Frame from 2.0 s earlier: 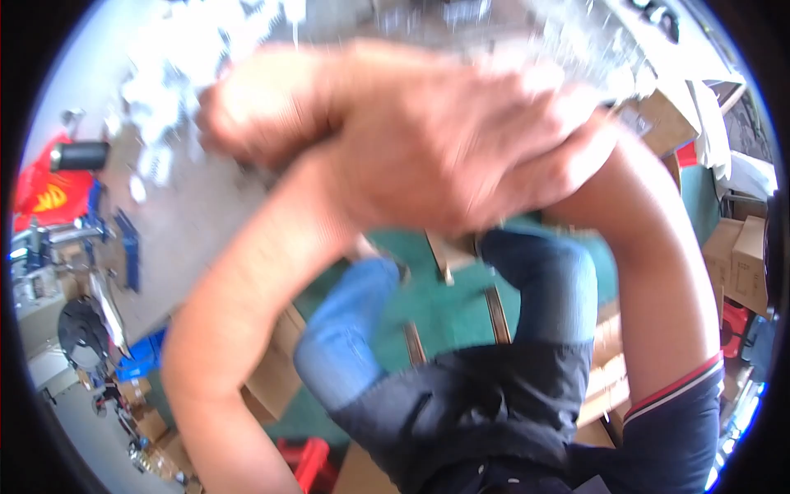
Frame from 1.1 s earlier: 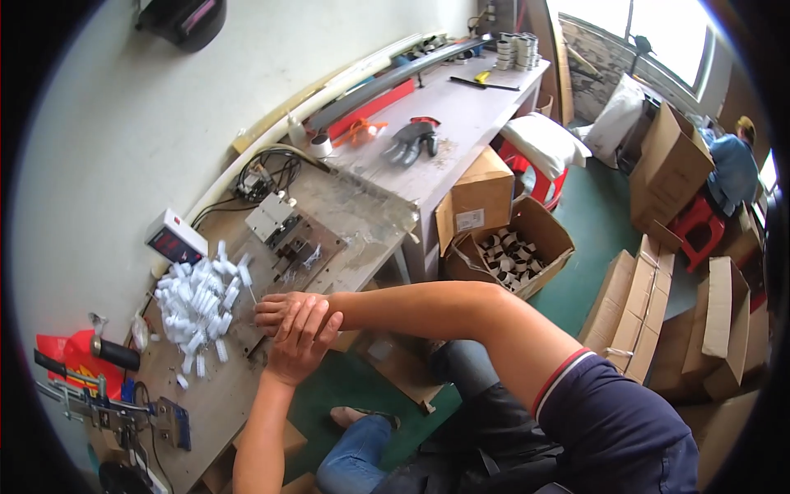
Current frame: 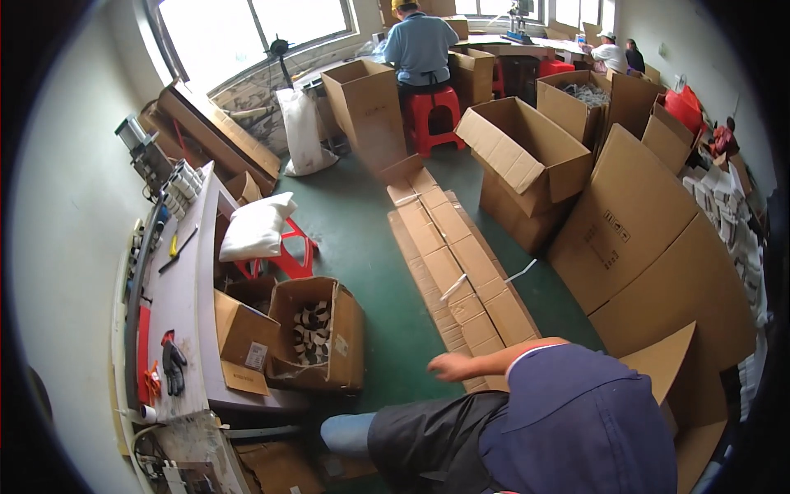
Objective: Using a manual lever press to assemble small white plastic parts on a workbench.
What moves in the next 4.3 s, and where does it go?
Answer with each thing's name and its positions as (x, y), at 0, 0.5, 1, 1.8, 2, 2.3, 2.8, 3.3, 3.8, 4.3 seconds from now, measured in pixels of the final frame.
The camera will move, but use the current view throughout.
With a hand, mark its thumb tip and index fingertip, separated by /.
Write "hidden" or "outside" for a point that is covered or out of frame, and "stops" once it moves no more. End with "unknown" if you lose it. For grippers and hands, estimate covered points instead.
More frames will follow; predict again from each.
right hand: (440, 378)/(433, 371) (503, 293)/(503, 286) (331, 411)/(327, 411) (334, 442)/(327, 430) (332, 443)/(325, 430) (334, 443)/(327, 433) (335, 448)/(330, 436) (332, 447)/(330, 436) (319, 411)/(319, 409) (393, 327)/(390, 324)

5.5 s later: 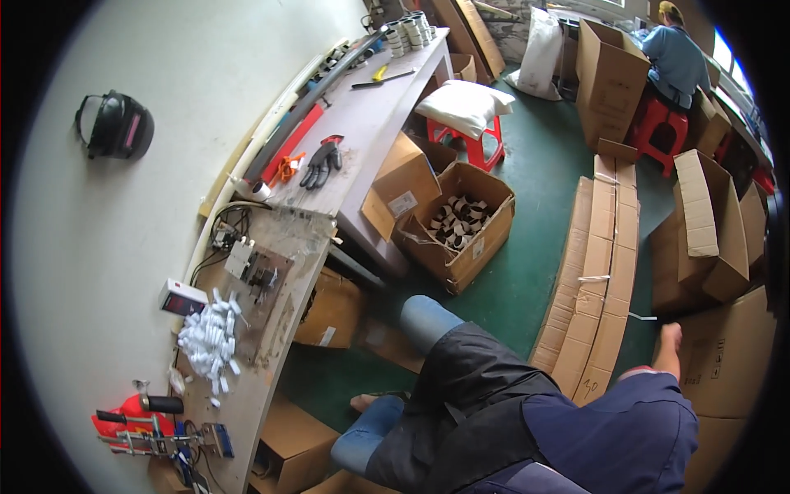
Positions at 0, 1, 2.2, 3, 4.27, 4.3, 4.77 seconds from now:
left hand: (297, 468)/(296, 466) (362, 457)/(356, 453) (350, 434)/(344, 434) (347, 440)/(343, 441) outside outside outside
right hand: (659, 324)/(661, 324) (417, 364)/(421, 360) (405, 323)/(404, 310) (399, 328)/(407, 314) (410, 313)/(413, 304) (409, 315)/(412, 306) (406, 322)/(409, 314)

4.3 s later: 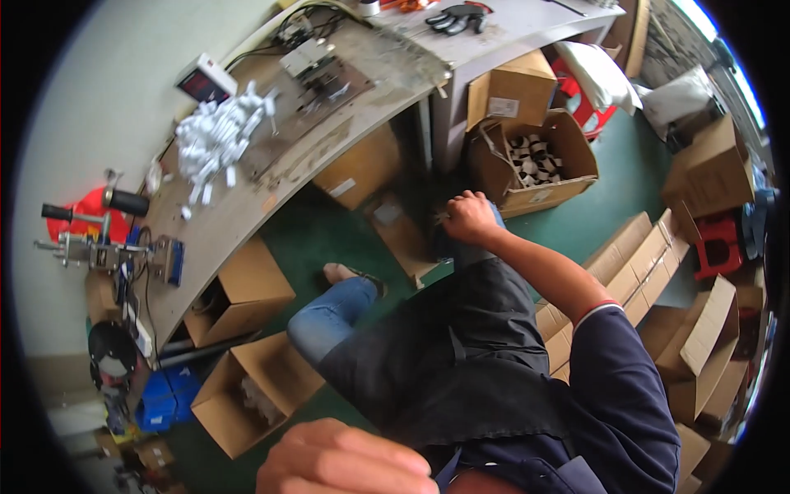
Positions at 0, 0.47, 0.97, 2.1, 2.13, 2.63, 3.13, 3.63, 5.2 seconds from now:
left hand: outside outside outside (501, 267)/(495, 229) (503, 268)/(497, 230) (484, 257)/(480, 226) (464, 260)/(461, 241) (411, 303)/(408, 295) (503, 302)/(500, 299)
right hand: (449, 219)/(455, 211) (444, 225)/(448, 218) (443, 223)/(447, 217) (455, 222)/(459, 215) (454, 221)/(459, 214) (450, 220)/(456, 215) (447, 223)/(451, 218) (442, 221)/(445, 217) (415, 231)/(421, 214)

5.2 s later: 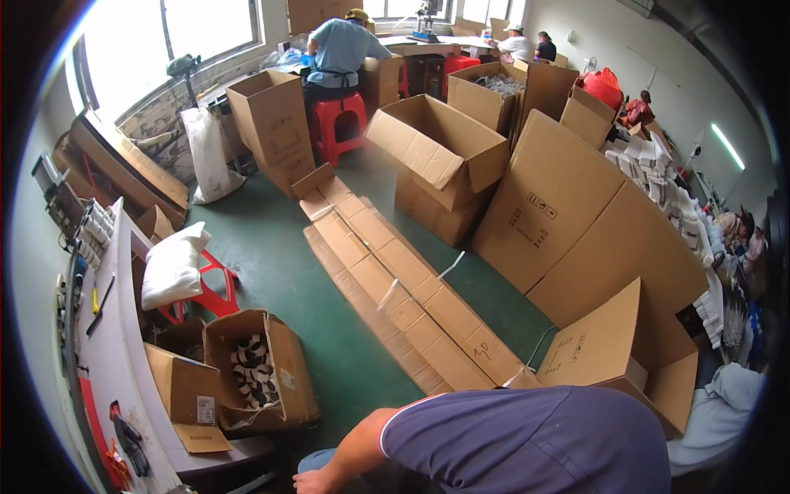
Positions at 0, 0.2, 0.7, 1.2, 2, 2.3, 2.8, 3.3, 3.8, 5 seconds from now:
left hand: (393, 417)/(392, 414) (404, 408)/(403, 406) (421, 399)/(419, 398) (465, 459)/(468, 454) (422, 461)/(429, 453) (391, 492)/(398, 484) outside unknown
right hand: outside outside outside (333, 490)/(323, 480) outside/(296, 493) outside/(289, 492) outside outside outside outside

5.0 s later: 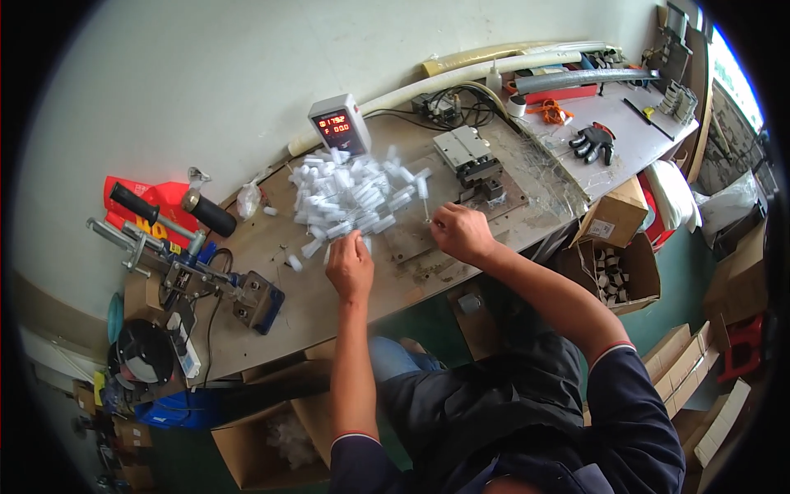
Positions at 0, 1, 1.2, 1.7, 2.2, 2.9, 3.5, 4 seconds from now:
small white bristle brush with wire stem: (422, 189) (431, 190) (448, 205) (483, 201) (483, 195) stops
right hand: (437, 225)/(444, 223) (443, 207)/(449, 207) (462, 224)/(465, 224) (490, 222)/(496, 225) (490, 215)/(497, 218) (491, 211)/(497, 216) stops

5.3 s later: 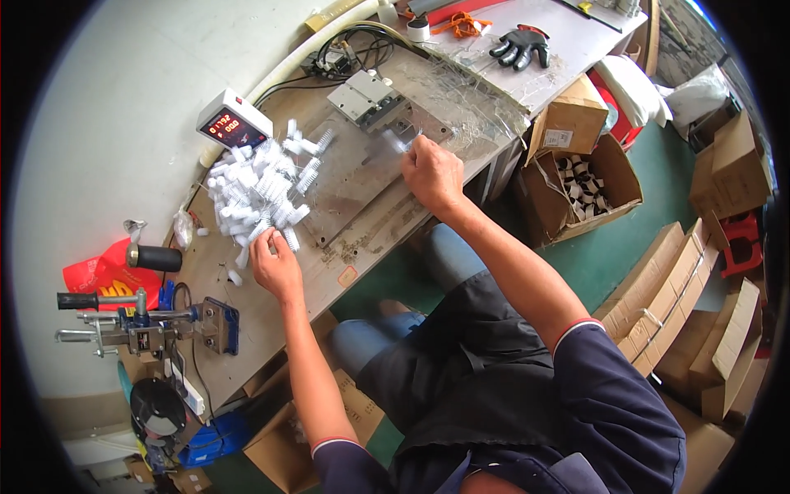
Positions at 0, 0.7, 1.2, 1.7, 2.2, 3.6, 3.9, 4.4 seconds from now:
small white bristle brush with wire stem: (395, 142) (396, 148) (367, 157) (338, 167) (310, 179) (301, 187) (278, 244) (211, 339)
left hand: (275, 236)/(271, 230) (271, 243)/(268, 240) (301, 222)/(298, 216) (378, 158)/(373, 155) (315, 200)/(312, 194) (306, 209)/(306, 199) (287, 261)/(284, 255) (214, 350)/(214, 343)
right hand: (408, 156)/(416, 157) (405, 160)/(415, 163) (405, 155)/(417, 160) (401, 158)/(415, 162) (387, 170)/(395, 170) (301, 173)/(304, 173) (271, 236)/(274, 234) (159, 284)/(158, 274)

